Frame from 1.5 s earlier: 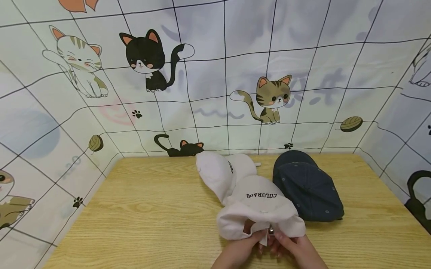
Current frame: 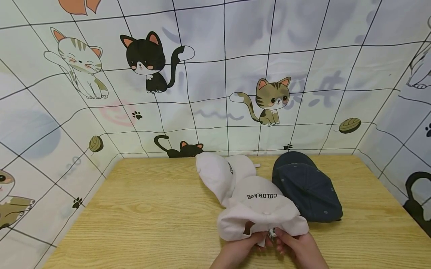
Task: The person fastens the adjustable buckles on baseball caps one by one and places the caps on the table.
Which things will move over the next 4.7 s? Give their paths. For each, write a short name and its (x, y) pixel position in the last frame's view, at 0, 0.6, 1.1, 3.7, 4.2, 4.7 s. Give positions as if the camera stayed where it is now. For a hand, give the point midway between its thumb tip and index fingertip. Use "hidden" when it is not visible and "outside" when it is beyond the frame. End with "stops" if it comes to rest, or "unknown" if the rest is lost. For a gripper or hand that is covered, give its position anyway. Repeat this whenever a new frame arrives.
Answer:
off-white COLORADO baseball cap: (262, 208) (252, 207) (252, 207) (259, 212) stops
left hand: (270, 231) (257, 225) (257, 221) unknown

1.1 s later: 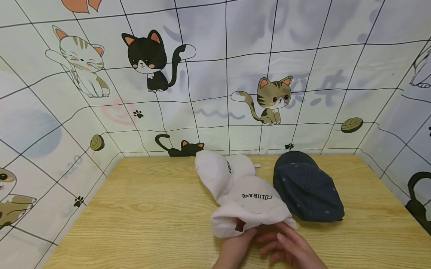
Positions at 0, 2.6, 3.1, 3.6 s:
off-white COLORADO baseball cap: (253, 206) (260, 212) stops
right hand: (275, 228) (275, 231) stops

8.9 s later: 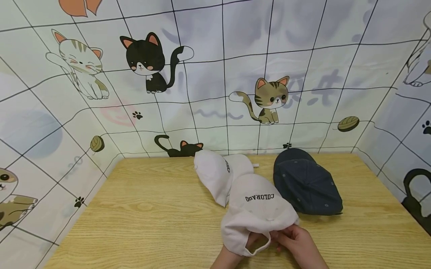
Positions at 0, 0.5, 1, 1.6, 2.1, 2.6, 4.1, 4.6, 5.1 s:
left hand: (264, 219) (266, 221) (286, 232) (285, 230) (280, 226) (275, 226) (289, 234) unknown

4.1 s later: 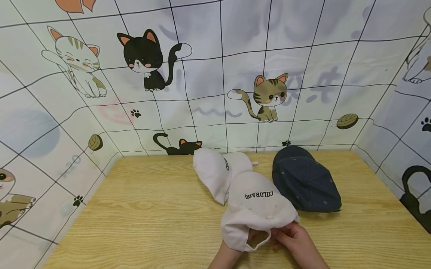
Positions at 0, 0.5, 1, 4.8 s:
off-white COLORADO baseball cap: (258, 209) (258, 209) (258, 209) (254, 201)
right hand: (273, 229) (274, 228) (273, 229) (284, 221)

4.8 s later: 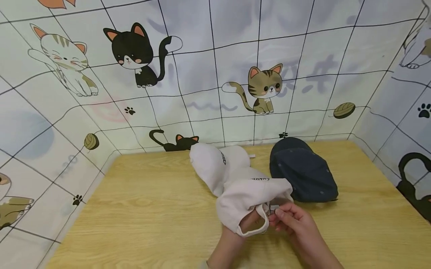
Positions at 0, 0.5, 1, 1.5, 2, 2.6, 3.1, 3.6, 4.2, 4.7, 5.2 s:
off-white COLORADO baseball cap: (251, 196) (250, 174) (239, 157) (234, 159) stops
right hand: (281, 214) (281, 196) (261, 174) (255, 177) (252, 177) (252, 177) (249, 179) (250, 177) (252, 177) (250, 178) (248, 176)

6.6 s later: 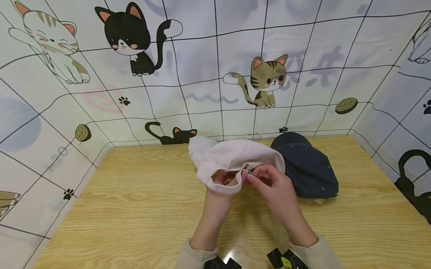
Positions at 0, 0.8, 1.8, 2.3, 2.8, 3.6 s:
off-white COLORADO baseball cap: (240, 158) (240, 157) (237, 156) (232, 154) (237, 153) (236, 154)
left hand: (247, 170) (246, 171) (242, 165) (229, 162) (247, 179) (245, 176)
right hand: (253, 177) (253, 176) (246, 190) stops

